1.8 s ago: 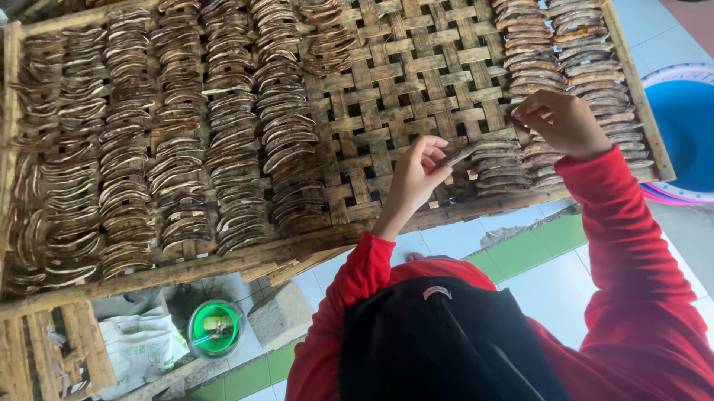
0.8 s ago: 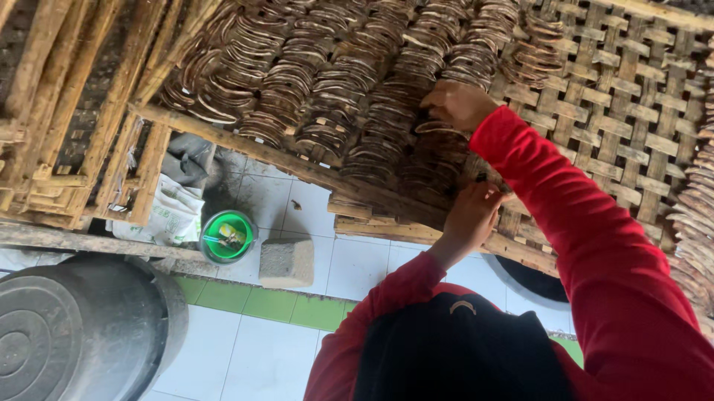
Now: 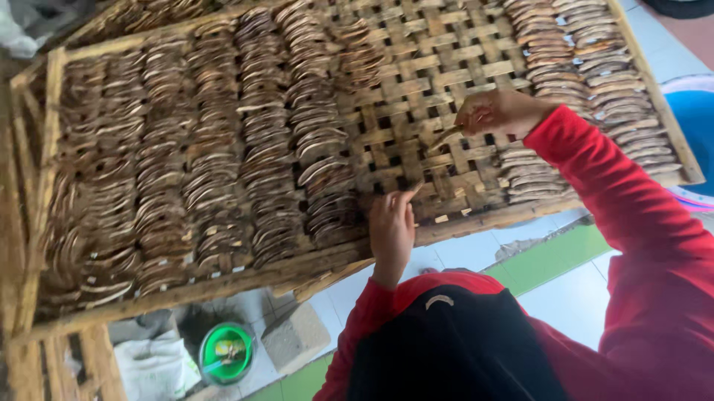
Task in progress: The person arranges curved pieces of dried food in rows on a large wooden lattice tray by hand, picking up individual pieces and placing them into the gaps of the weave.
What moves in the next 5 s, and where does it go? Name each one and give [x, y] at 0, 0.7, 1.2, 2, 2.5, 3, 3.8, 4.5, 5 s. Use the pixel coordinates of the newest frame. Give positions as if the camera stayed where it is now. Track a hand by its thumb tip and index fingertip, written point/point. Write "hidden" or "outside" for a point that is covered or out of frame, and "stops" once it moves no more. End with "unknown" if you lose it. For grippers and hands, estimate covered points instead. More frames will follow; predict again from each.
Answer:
grey-brown dried banana slice: [414, 190] [418, 195] [457, 190] [520, 149] stops
curved tan dried banana slice: [444, 138] [523, 158] stops
dark brown dried banana slice: hidden hidden hidden hidden hidden hidden [374, 76] [466, 93] [478, 129]
reddish-brown dried banana slice: hidden hidden hidden hidden hidden hidden [366, 85] [454, 113] [473, 153]
left hand: [411, 204]/[412, 191] [414, 209]/[417, 198] [446, 201]/[441, 187] [445, 190]/[436, 174] [446, 189]/[438, 174] [440, 192]/[432, 178] [411, 212]/[406, 199] [422, 219]/[419, 209] [457, 166]/[440, 143]
right hand: [471, 131]/[464, 122] [552, 159]/[557, 152] [551, 138]/[550, 134] [543, 144]/[543, 139] [543, 143]/[540, 136] [527, 144]/[517, 138] [360, 96]/[357, 81] [465, 90]/[462, 97] [490, 128]/[478, 129]

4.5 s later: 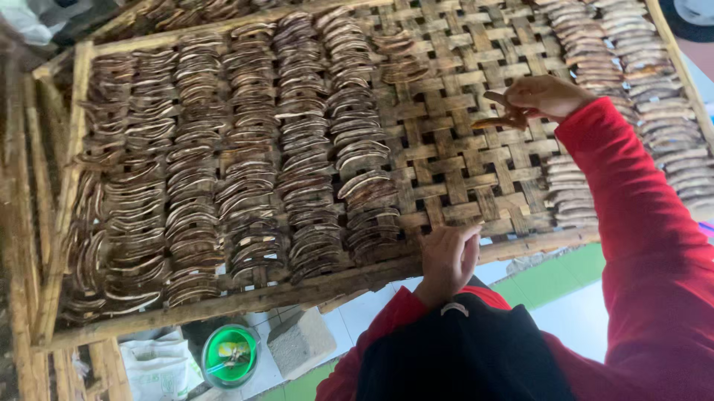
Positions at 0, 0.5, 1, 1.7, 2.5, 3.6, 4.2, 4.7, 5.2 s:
dark brown dried banana slice: [499, 100] [515, 138] [541, 149] [544, 157] stops
reddish-brown dried banana slice: [498, 123] [521, 167] [575, 202] [567, 122] [574, 141] hidden [553, 143] stops
curved brown dried banana slice: hidden hidden hidden hidden hidden [394, 67] [433, 75] [553, 126] [558, 129]
pinkish-tan dried banana slice: hidden hidden hidden hidden hidden [381, 61] [408, 75] [510, 125] [514, 108]
left hand: [478, 237]/[477, 227] [511, 181]/[492, 156] [553, 204]/[548, 193] [568, 114]/[563, 107] [565, 137]/[564, 134] [428, 138]/[428, 133] [416, 77]/[388, 67] [521, 105]/[518, 96] [518, 86]/[514, 79]
right hand: [509, 99]/[504, 106] [540, 140]/[526, 140] [566, 144]/[558, 143] [572, 135]/[567, 130] [594, 135]/[590, 127] [400, 84]/[395, 66] [441, 70]/[432, 65] [577, 119]/[565, 110] [573, 131]/[568, 124]

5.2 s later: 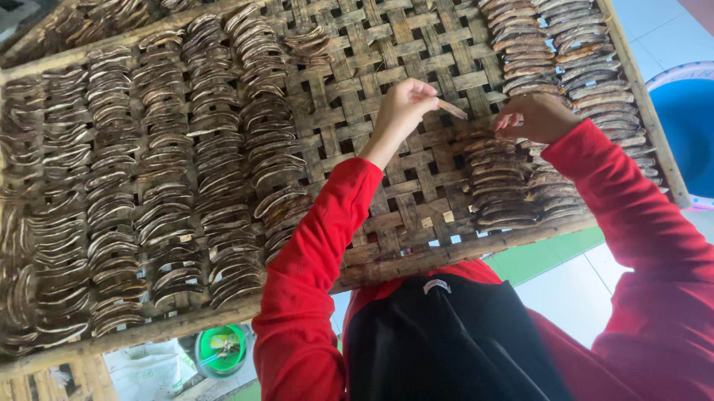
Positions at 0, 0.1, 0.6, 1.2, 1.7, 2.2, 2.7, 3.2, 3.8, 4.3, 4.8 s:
pinkish-tan dried banana slice: [451, 109] [464, 113] [485, 121] [483, 137] [483, 137] [483, 137] [483, 137] [483, 137] [483, 137] [483, 137] hidden
orange-brown dried banana slice: hidden hidden hidden [301, 49] [288, 54] [282, 45] [347, 30] [427, 69] [481, 128] [484, 135] [484, 135]
curved brown dried banana slice: hidden hidden hidden [304, 61] [296, 57] [290, 53] [348, 40] [421, 78] [443, 133] [446, 141] [470, 103]
crescent-shaped dark dried banana slice: hidden hidden hidden [308, 72] [302, 65] [297, 59] [335, 51] [446, 179] stops
left hand: [432, 98]/[429, 90] [445, 106]/[441, 101] [469, 123]/[468, 118] [393, 133]/[395, 121] [391, 151]/[394, 131] [394, 147]/[394, 124] [392, 119]/[388, 118] [427, 84]/[428, 84] [442, 144]/[435, 151] [452, 125]/[446, 127] [477, 109]/[476, 105]
right hand: [499, 136]/[496, 128] [501, 133]/[495, 124] [507, 122]/[507, 115] [457, 75]/[458, 77] [289, 54]/[295, 50] [290, 55]/[291, 50] outside [431, 47]/[429, 43] [500, 118]/[495, 113] [493, 124]/[488, 120] [496, 115]/[490, 105]

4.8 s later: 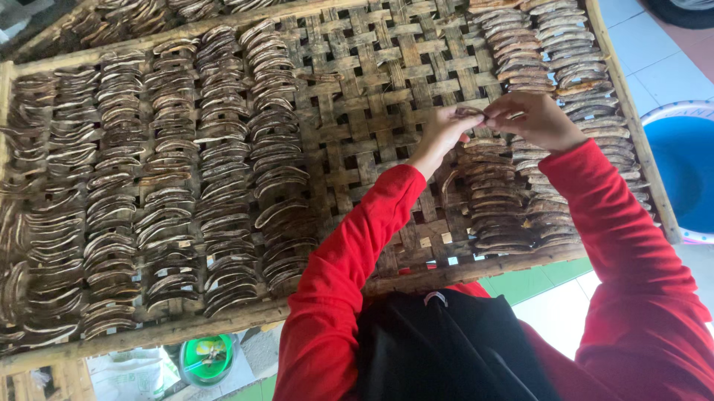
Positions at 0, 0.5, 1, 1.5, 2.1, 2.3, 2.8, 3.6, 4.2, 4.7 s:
curved brown dried banana slice: [471, 113] [481, 133] [485, 134] [485, 134] [485, 134] [485, 134] [485, 134] [485, 134] hidden hidden
crescent-shaped dark dried banana slice: [446, 186] [452, 173] [456, 143] [473, 112] [484, 113] [488, 116] [484, 125] stops
thin short dried banana slice: [320, 78] [320, 78] [320, 78] [320, 78] [320, 78] [320, 78] [319, 62] [463, 80] [484, 114] [464, 118]
left hand: [478, 119]/[477, 115] [456, 188]/[444, 162] [449, 155]/[443, 140] [458, 113]/[465, 114] [484, 121]/[478, 114] [477, 121]/[477, 113] [332, 71]/[334, 65] [464, 81]/[462, 77] [466, 115]/[471, 111] [437, 120]/[446, 118]
right hand: [495, 125]/[491, 115] [496, 133]/[493, 122] [501, 125]/[492, 118] [494, 111]/[487, 105] [501, 118]/[500, 110] [503, 124]/[503, 117] [500, 128]/[502, 121] [476, 84]/[472, 70] [498, 113]/[496, 106] [500, 116]/[495, 108]

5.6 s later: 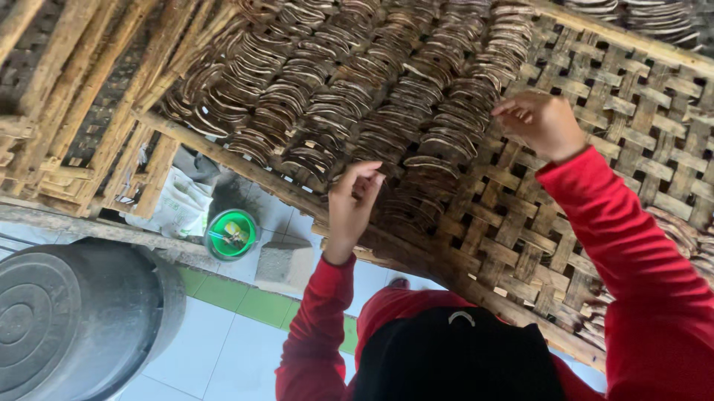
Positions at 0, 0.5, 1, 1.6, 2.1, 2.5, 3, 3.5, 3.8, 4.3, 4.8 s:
pale-edged dried banana slice: [452, 129] [454, 111] [519, 117] [682, 215] stops
arched pale-edged dried banana slice: [448, 140] [448, 140] [448, 140] [448, 140] [448, 140] [448, 140] [448, 140] [455, 144] [482, 141] [583, 147] [662, 194]
left hand: [382, 178]/[379, 163] [391, 185]/[386, 176] [400, 194]/[399, 187] [397, 196]/[394, 186] [391, 194]/[387, 183] [390, 194]/[386, 183] [387, 191]/[384, 179] [380, 191]/[376, 179] [375, 193]/[370, 181] [396, 192]/[394, 178] [393, 191]/[389, 180]
right hand: [502, 112]/[498, 111] [444, 115]/[447, 110] [515, 102]/[514, 91] [701, 227]/[706, 218] [704, 233]/[705, 224] outside [544, 140]/[539, 138] [449, 130]/[450, 126] [491, 115]/[487, 114] [618, 148]/[600, 144] [689, 199]/[688, 188]

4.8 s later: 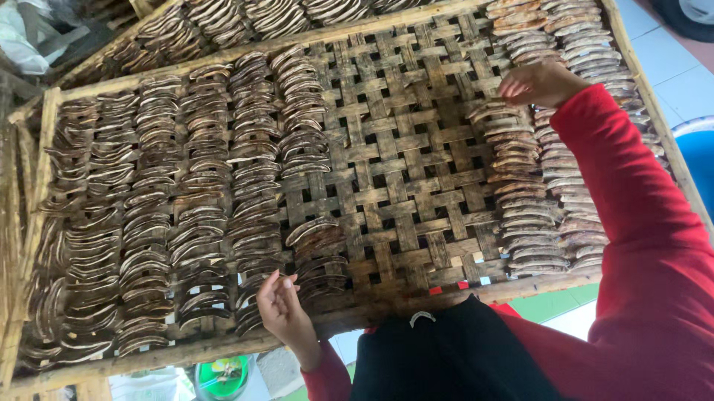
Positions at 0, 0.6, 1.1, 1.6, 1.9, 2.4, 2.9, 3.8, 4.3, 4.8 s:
greyish dried banana slice: hidden hidden hidden [295, 142] [295, 137] [295, 137] [313, 136] [480, 87] [505, 100] [502, 99]
dark curved dried banana slice: hidden hidden hidden [299, 150] [300, 145] [302, 143] [323, 143] [392, 105] stops
left hand: [287, 281]/[277, 274] [287, 282]/[278, 273] [268, 304]/[255, 301] [258, 309]/[247, 310] [258, 307]/[249, 306] [262, 304]/[253, 304] [259, 305]/[253, 303] [255, 297]/[253, 295] stops
right hand: [509, 102]/[503, 94] [518, 112]/[511, 106] [429, 86]/[424, 87] [280, 151]/[276, 133] [287, 148]/[282, 132] [288, 151]/[284, 140] [303, 126]/[299, 132] [499, 83]/[492, 79] [521, 100]/[518, 90] [508, 81]/[509, 76]

